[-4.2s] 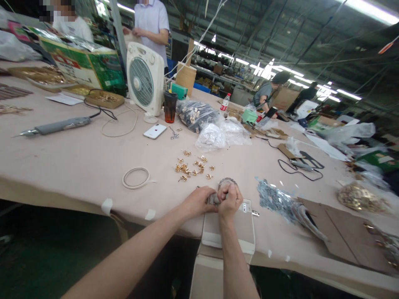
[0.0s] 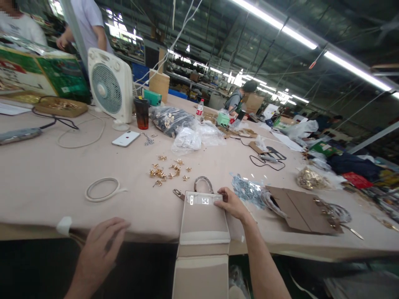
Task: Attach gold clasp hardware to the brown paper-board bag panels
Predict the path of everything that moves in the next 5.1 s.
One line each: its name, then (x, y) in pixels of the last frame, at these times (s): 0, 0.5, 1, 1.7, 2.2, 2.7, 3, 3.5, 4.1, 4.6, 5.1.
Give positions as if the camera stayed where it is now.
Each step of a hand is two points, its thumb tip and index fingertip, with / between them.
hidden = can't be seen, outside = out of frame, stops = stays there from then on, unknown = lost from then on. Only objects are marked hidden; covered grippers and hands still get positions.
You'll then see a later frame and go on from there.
beige bag panel with handle: (203, 243) (204, 246) (203, 247) (193, 270) (193, 270) (193, 270) (193, 270) (202, 247) (202, 243) (198, 251) (186, 265)
tape strip with tan backing: (71, 232) (77, 242) (109, 239) (170, 235) (167, 237) (169, 240) (149, 250) (160, 263) (156, 256) (140, 251) (128, 265)
left hand: (124, 233)/(128, 225) (63, 226)/(58, 234) unknown
right hand: (216, 202)/(217, 196) (217, 196)/(217, 195) (225, 201)/(227, 197) (171, 238)/(168, 224) (173, 237)/(168, 235) (178, 235)/(174, 238) (188, 243)/(183, 246) (207, 199)/(206, 201) (205, 199)/(205, 190) (207, 199)/(207, 192) (154, 251)/(144, 251)

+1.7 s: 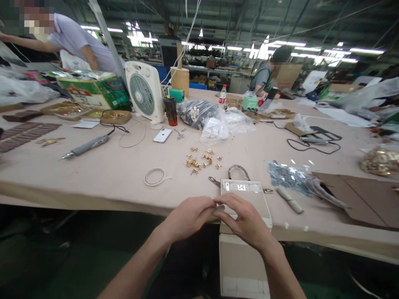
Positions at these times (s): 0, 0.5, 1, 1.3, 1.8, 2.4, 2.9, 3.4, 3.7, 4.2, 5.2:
beige bag panel with handle: (242, 241) (242, 241) (242, 241) (242, 241) (244, 225) (243, 222) (241, 228) (237, 234) stops
tape strip with tan backing: (218, 209) (215, 211) (218, 213) (202, 220) (211, 231) (207, 226) (198, 219) (192, 228) (188, 242) (206, 225) (177, 258)
left hand: (215, 210)/(215, 216) (214, 213)/(216, 217) (219, 210)/(218, 219) (213, 204)/(211, 213) (217, 224)/(219, 232) (213, 219)/(214, 226) (203, 209)/(205, 213) (197, 202)/(201, 206) (209, 204)/(215, 196) (213, 214)/(218, 191) (211, 218)/(214, 226)
right hand: (217, 213)/(213, 202) (218, 213)/(214, 211) (222, 212)/(220, 214) (233, 219)/(229, 220) (243, 183)/(242, 186) (240, 183)/(239, 175) (243, 183)/(243, 177) (204, 223)/(196, 222) (207, 237)/(205, 226) (218, 216)/(211, 212) (216, 219)/(214, 224)

